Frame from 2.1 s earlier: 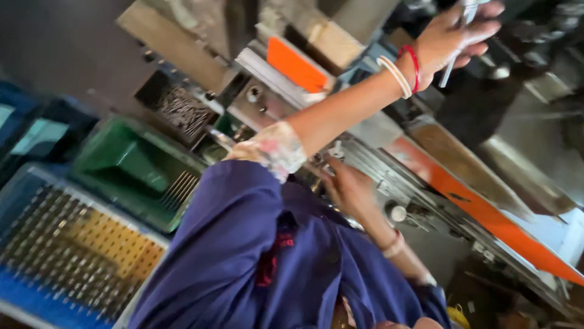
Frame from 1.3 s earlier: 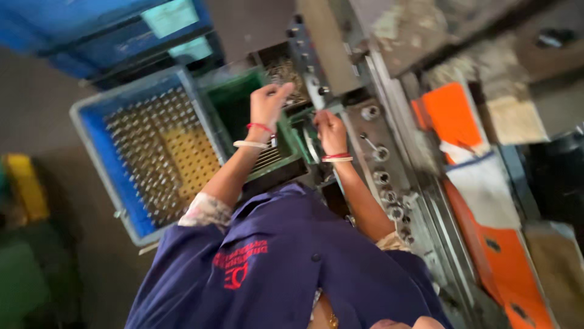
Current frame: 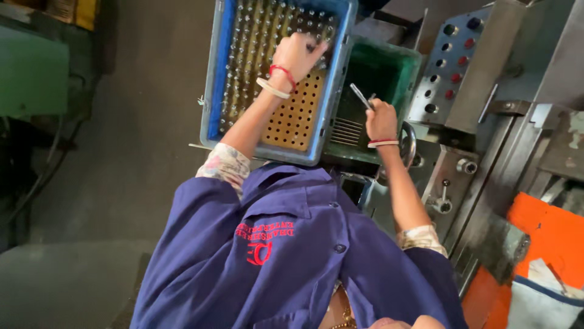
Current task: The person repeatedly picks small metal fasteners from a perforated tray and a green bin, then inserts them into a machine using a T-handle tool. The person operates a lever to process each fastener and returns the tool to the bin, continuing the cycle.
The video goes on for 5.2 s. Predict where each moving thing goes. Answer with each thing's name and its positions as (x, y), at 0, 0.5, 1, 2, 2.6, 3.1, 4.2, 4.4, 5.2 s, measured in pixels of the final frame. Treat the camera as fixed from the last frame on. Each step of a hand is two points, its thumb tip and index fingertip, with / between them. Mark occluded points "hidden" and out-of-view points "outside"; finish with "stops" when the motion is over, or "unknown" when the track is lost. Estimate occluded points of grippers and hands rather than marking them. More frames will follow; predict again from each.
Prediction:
steel shaft: (362, 97) (350, 115) (349, 120) hidden hidden hidden hidden hidden hidden
steel shaft: hidden hidden (357, 105) (382, 147) (371, 172) (410, 145) (332, 81) (332, 96) (332, 158)
T-handle clamp tool: (371, 99) (365, 118) (374, 118) (382, 184) (383, 180) (416, 154) hidden hidden (356, 150)
left hand: (325, 46)/(314, 56) (308, 56)/(304, 61) (356, 81)/(342, 94) (396, 161)/(392, 148) (392, 163)/(371, 165) (413, 161)/(406, 153) (350, 107)/(346, 105) (360, 116)/(358, 112) (365, 151)/(365, 151)
right hand: (366, 104)/(365, 99) (358, 114)/(362, 104) (372, 124)/(369, 123) (381, 186)/(380, 184) (368, 186)/(370, 192) (406, 207)/(396, 224) (366, 259)/(354, 267) (361, 254)/(350, 264) (324, 240)/(323, 240)

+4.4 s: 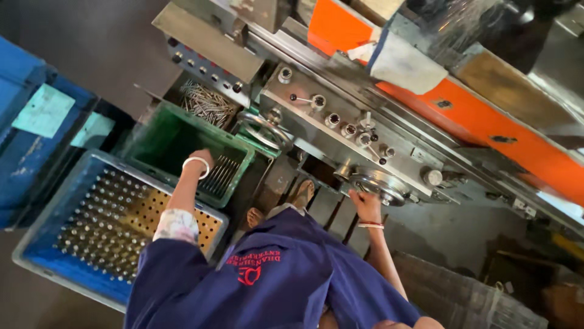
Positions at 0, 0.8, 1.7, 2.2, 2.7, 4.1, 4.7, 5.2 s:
steel shaft: hidden hidden hidden hidden outside (490, 3) (490, 0) (475, 23)
steel shaft: (190, 176) (243, 194) (223, 182) (359, 25) (435, 46) (473, 28) (473, 27) hidden
T-handle clamp tool: hidden (243, 171) (219, 159) outside hidden hidden hidden hidden
left hand: (217, 155)/(214, 155) (244, 161)/(244, 161) (225, 147)/(226, 147) (374, 4)/(378, 9) outside outside outside outside
right hand: (348, 188)/(357, 201) (333, 217)/(335, 217) (351, 223)/(351, 223) (563, 187)/(563, 185) outside outside outside outside

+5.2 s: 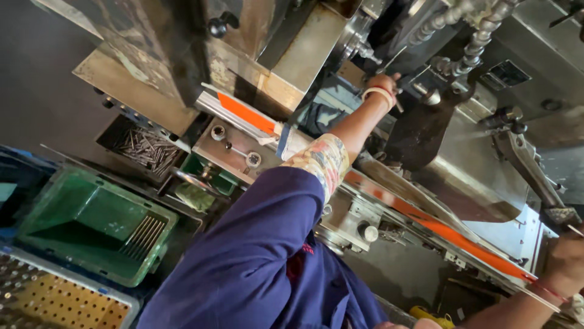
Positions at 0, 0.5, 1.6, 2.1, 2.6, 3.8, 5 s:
steel shaft: (394, 97) (394, 86) (397, 81) (391, 100) hidden (170, 213) (140, 216)
T-handle clamp tool: hidden (363, 64) (371, 55) (360, 78) (360, 78) (360, 78) hidden
T-handle clamp tool: (389, 64) (390, 61) hidden hidden hidden (169, 179) (159, 201)
left hand: (390, 66)/(394, 62) (389, 54)/(385, 63) (381, 44)/(387, 44) (388, 60)/(395, 42) (245, 90)/(237, 68) (161, 159)/(165, 171) (84, 254)/(86, 257)
right hand: (581, 232)/(574, 240) (580, 234)/(579, 234) (574, 233)/(574, 253) (510, 252)/(506, 240) (217, 159)/(223, 130) (172, 174)/(175, 178) (150, 211)/(143, 205)

